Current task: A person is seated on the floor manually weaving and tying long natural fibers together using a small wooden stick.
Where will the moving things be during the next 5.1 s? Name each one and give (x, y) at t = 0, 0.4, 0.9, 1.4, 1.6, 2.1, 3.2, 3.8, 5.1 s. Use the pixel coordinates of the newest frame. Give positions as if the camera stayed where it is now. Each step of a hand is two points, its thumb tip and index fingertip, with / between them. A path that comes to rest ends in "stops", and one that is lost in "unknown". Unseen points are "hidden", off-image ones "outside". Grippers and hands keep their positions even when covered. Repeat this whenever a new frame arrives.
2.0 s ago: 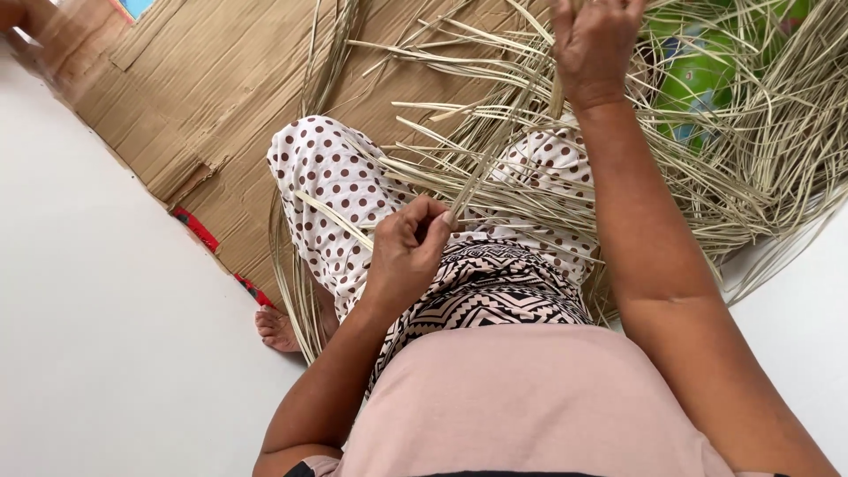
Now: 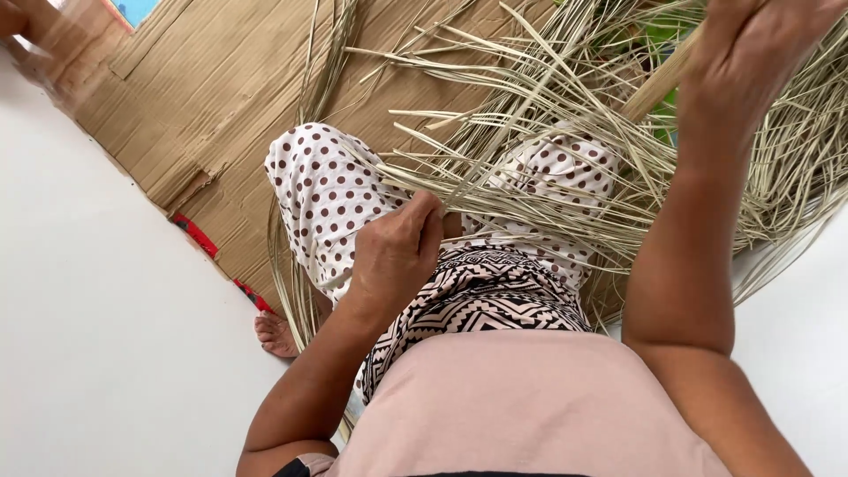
flat wooden stick: (689, 56) (466, 166) (505, 123) (457, 152) (487, 112) (545, 173) (613, 60) (509, 84) (537, 69)
long pale fiber strands: (457, 186) (449, 199) (385, 201) (448, 181) (463, 178) (447, 167) (457, 177) (451, 189) (456, 170)
left hand: (434, 212)/(434, 219) (444, 211)/(442, 221) (308, 251)/(305, 241) (457, 187)/(466, 193) (449, 209)/(454, 224) (418, 192)/(423, 206) (430, 207)/(430, 217) (419, 226)/(426, 243) (427, 192)/(435, 209)
right hand: outside (437, 170)/(462, 175) (484, 108)/(516, 141) (433, 156)/(468, 172) (462, 103)/(490, 134) (496, 157)/(488, 147) (608, 34)/(587, 24) (482, 66)/(512, 94) (520, 67)/(513, 74)

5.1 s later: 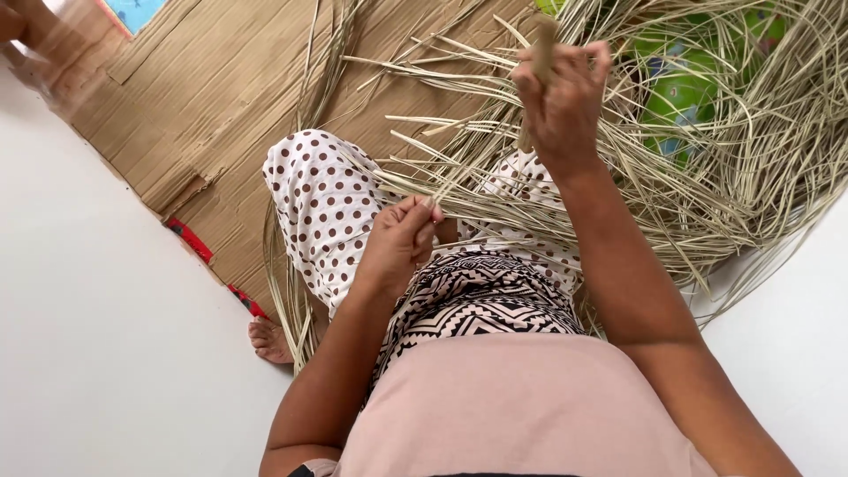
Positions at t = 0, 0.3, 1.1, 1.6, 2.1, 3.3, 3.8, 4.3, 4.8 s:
flat wooden stick: (537, 82) (475, 222) (601, 70) (489, 116) (451, 163) (445, 231) (547, 63) (433, 178) (507, 97)
long pale fiber strands: (457, 179) (445, 204) (463, 179) (454, 184) (404, 205) (423, 219) (442, 200) (429, 197) (424, 195)
left hand: (429, 201)/(436, 217) (431, 194)/(438, 206) (444, 209)/(443, 222) (438, 216)/(439, 234) (387, 193)/(371, 169) (407, 205)/(416, 215) (405, 238)/(412, 252) (418, 208)/(422, 217) (375, 239)/(380, 246)
right hand: (520, 80)/(513, 86) (444, 215)/(434, 187) (569, 51)/(568, 55) (470, 104)/(494, 116) (429, 147)/(466, 175) (418, 229)/(412, 201) (528, 50)/(536, 34) (427, 179)/(430, 159) (484, 77)/(505, 102)

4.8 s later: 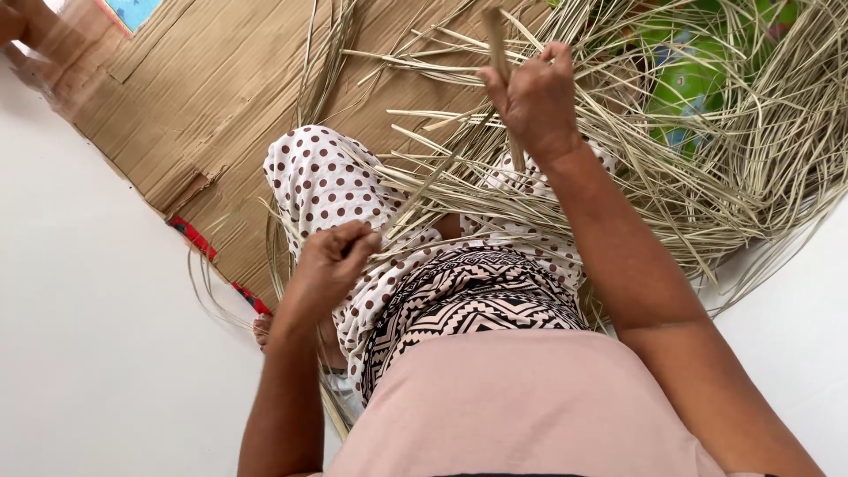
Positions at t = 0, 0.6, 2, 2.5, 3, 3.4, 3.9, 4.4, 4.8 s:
flat wooden stick: (505, 90) (459, 114) (697, 47) (783, 83) (599, 114) (502, 131) (456, 166) (443, 133) (510, 134)
long pale fiber strands: (421, 192) (449, 173) (420, 98) (547, 113) (564, 208) (463, 150) (432, 168) (429, 176) (447, 148)
left hand: (373, 237)/(378, 244) (436, 205)/(445, 213) (367, 161)/(376, 159) (392, 205)/(394, 198) (377, 171)/(393, 176) (438, 187)/(457, 192) (436, 182)/(437, 186) (423, 194)/(423, 211) (415, 190)/(419, 209)
right hand: (482, 70)/(503, 96) (444, 102)/(470, 121) (663, 28)/(650, 56) outside (780, 61)/(780, 24) (466, 126)/(462, 130) (432, 166)/(441, 151) (422, 116)/(427, 103) (468, 127)/(457, 138)

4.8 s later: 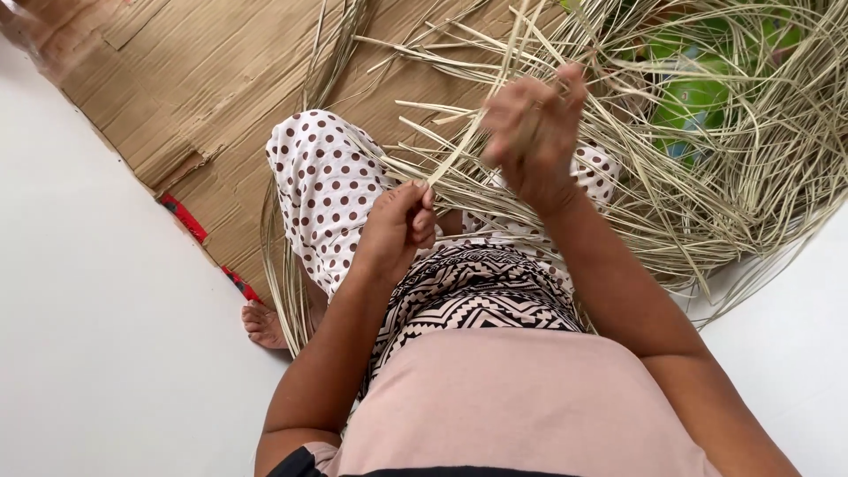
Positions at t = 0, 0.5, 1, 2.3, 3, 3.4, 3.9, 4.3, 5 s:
flat wooden stick: (526, 135) (493, 114) (413, 186) (441, 151) (498, 104) (471, 142) (467, 143) (519, 116) (521, 115)
long pale fiber strands: (461, 146) (450, 179) (424, 194) (415, 159) (432, 169) (426, 158) (444, 154) (439, 158) (439, 168)
left hand: (425, 186)/(428, 206) (428, 196)/(426, 223) (416, 207)/(410, 223) (432, 166)/(428, 178) (396, 211)/(402, 223) (442, 175)/(428, 144) (451, 171)/(453, 182) (405, 199)/(402, 189) (385, 203)/(390, 205)
right hand: (485, 126)/(471, 136) (470, 99)/(490, 75) (396, 189)/(425, 187) (411, 141)/(448, 160) (479, 77)/(495, 112) (448, 126)/(477, 155) (442, 126)/(469, 147) (497, 91)/(519, 122) (498, 88)/(521, 116)

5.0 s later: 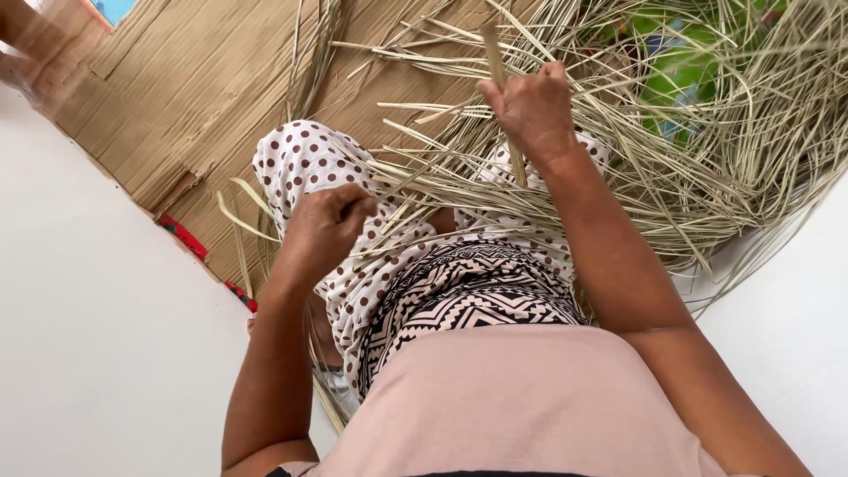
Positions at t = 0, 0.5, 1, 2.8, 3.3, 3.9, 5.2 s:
flat wooden stick: (505, 106) (469, 139) (478, 132) hidden hidden hidden (555, 114)
long pale fiber strands: (424, 166) (442, 150) (433, 169) (341, 167) (179, 240) (226, 289) hidden
left hand: (371, 204)/(377, 206) (453, 161)/(461, 163) (410, 202)/(404, 191) (249, 210)/(248, 203) (128, 332)/(150, 331) (260, 398)/(252, 399) (400, 113)/(402, 106)
right hand: (479, 80)/(505, 108) (436, 128)/(479, 148) (450, 120)/(487, 132) unknown

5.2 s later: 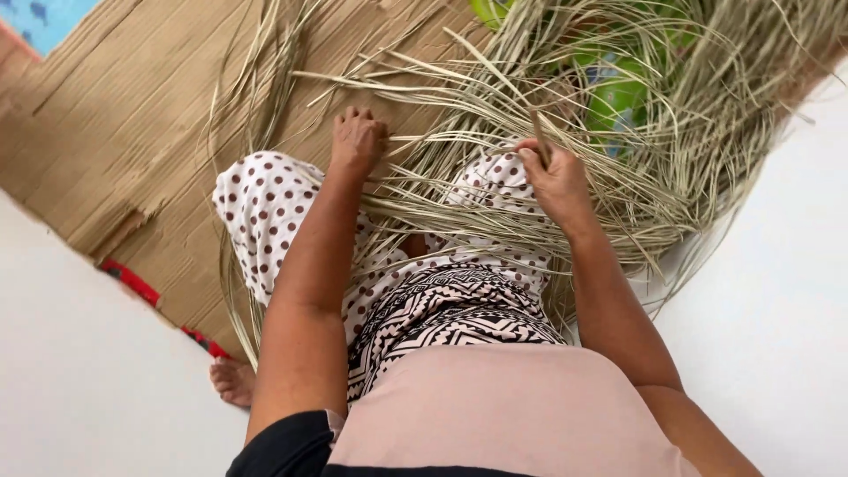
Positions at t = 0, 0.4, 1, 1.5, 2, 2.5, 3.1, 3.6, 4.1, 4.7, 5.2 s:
flat wooden stick: (542, 143) (464, 215) (468, 224) (793, 174) hidden hidden (536, 141) (683, 98) (829, 55) (521, 172) (569, 138)
long pale fiber strands: hidden (409, 197) (388, 226) (454, 199) (404, 297) (156, 48) (500, 242) (275, 276) (34, 311) (126, 58) (384, 183)
left hand: (382, 145)/(383, 138) (377, 197)/(385, 209) (344, 236)/(355, 243) (192, 236)/(199, 235) outside (117, 175)/(126, 173) (480, 113)/(491, 130) (416, 194)/(422, 195) outside (148, 174)/(121, 161) (427, 158)/(432, 150)
right hand: (523, 155)/(515, 151) (447, 221)/(435, 216) (445, 228)/(435, 208) outside unknown

